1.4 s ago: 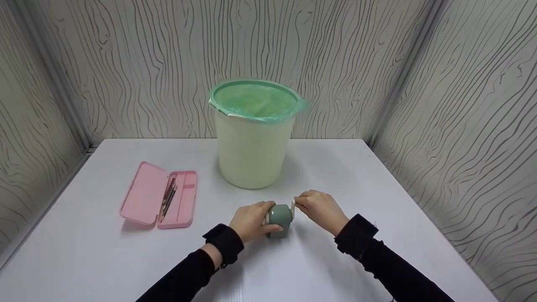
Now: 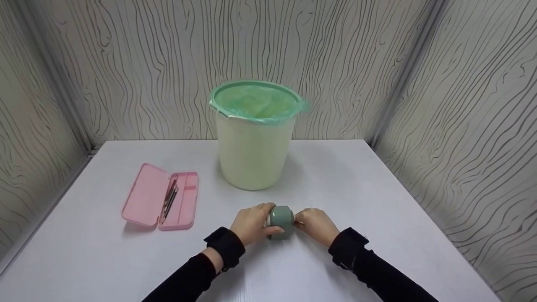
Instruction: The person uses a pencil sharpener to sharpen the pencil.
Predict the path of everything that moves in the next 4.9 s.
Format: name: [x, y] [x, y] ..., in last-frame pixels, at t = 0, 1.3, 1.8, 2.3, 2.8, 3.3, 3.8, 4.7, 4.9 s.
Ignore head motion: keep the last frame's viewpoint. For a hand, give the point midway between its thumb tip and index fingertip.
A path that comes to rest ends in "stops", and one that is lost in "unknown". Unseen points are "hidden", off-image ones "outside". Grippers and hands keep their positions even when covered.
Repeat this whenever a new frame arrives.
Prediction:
right hand: [302, 232] [306, 242] [308, 235] [308, 226] [302, 212] [301, 213] [301, 219] [305, 236] [305, 239]

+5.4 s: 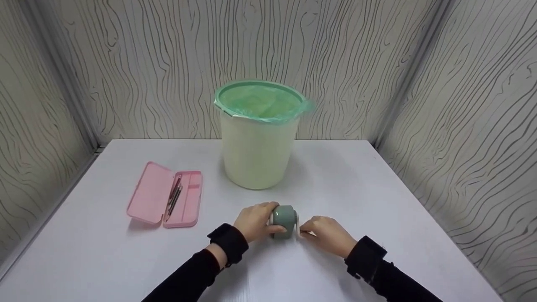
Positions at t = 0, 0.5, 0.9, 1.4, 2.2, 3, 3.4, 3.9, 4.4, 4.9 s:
right hand: [308, 241] [310, 239] [310, 232] [308, 214] [304, 215] [305, 236] [307, 240] [308, 241] [311, 235] [309, 216]

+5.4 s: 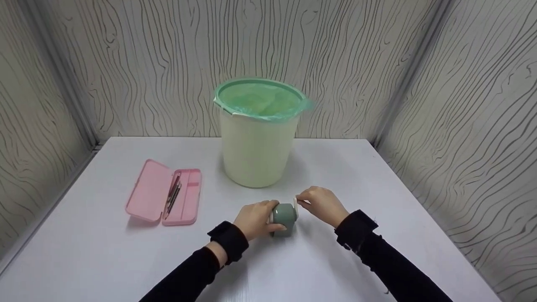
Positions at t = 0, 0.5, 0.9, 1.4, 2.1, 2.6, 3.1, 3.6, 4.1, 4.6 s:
right hand: [304, 209] [305, 222] [305, 235] [308, 238] [309, 217] [307, 210] [303, 217] [306, 234] [308, 239] [311, 229]

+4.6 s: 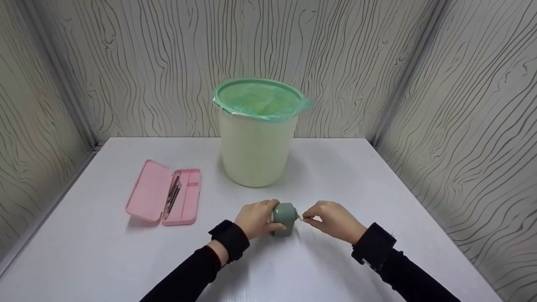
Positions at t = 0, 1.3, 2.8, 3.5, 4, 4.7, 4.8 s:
right hand: [311, 227] [305, 224] [311, 225] [304, 207] [303, 216] [306, 237] [308, 237]

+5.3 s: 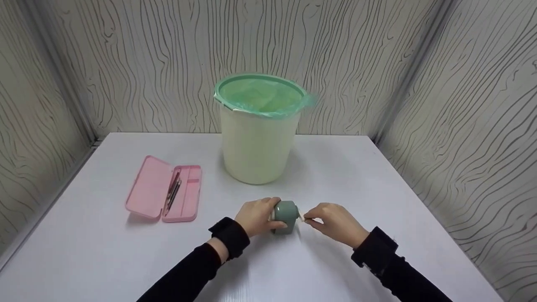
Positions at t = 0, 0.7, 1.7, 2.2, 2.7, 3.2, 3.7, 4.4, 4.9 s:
right hand: [312, 228] [307, 205] [306, 224] [307, 231] [310, 236] [311, 224] [306, 206] [311, 224] [307, 229]

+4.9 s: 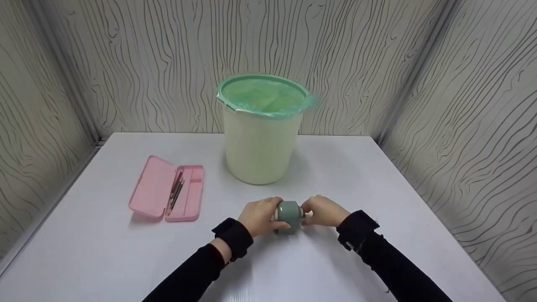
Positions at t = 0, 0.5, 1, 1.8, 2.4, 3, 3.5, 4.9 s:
left hand: [292, 222] [301, 218] [304, 216] [286, 217] [275, 218] stops
right hand: [309, 229] [308, 220] [303, 219] [301, 222] stops

